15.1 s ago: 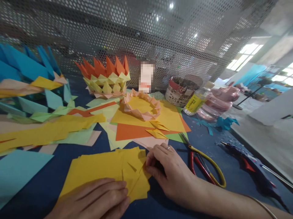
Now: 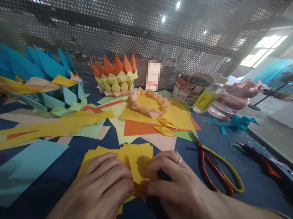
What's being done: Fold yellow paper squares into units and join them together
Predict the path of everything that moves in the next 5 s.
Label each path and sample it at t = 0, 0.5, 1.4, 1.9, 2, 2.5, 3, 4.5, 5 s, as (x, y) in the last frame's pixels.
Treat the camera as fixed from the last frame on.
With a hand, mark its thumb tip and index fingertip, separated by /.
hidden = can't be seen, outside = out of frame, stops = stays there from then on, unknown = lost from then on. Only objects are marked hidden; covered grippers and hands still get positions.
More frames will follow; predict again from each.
yellow paper square folded into a unit: (141, 176) (141, 181) (143, 182) (143, 182) (143, 182) (142, 183) (139, 182) (138, 181) (137, 182)
left hand: (120, 184)/(132, 194) (123, 189)/(134, 203) (132, 185)/(130, 198) unknown
right hand: (158, 181)/(144, 197) (150, 204)/(145, 209) (153, 209)/(155, 217) (145, 206)/(144, 211) (145, 204)/(144, 211) (142, 201)/(147, 211) (147, 200)/(145, 208) (148, 181)/(142, 185) (151, 179)/(140, 184)

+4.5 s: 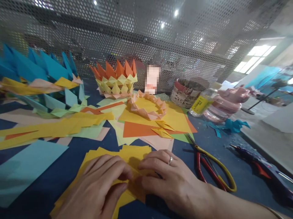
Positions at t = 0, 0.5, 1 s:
left hand: (125, 177)/(127, 179) (117, 185)/(130, 181) unknown

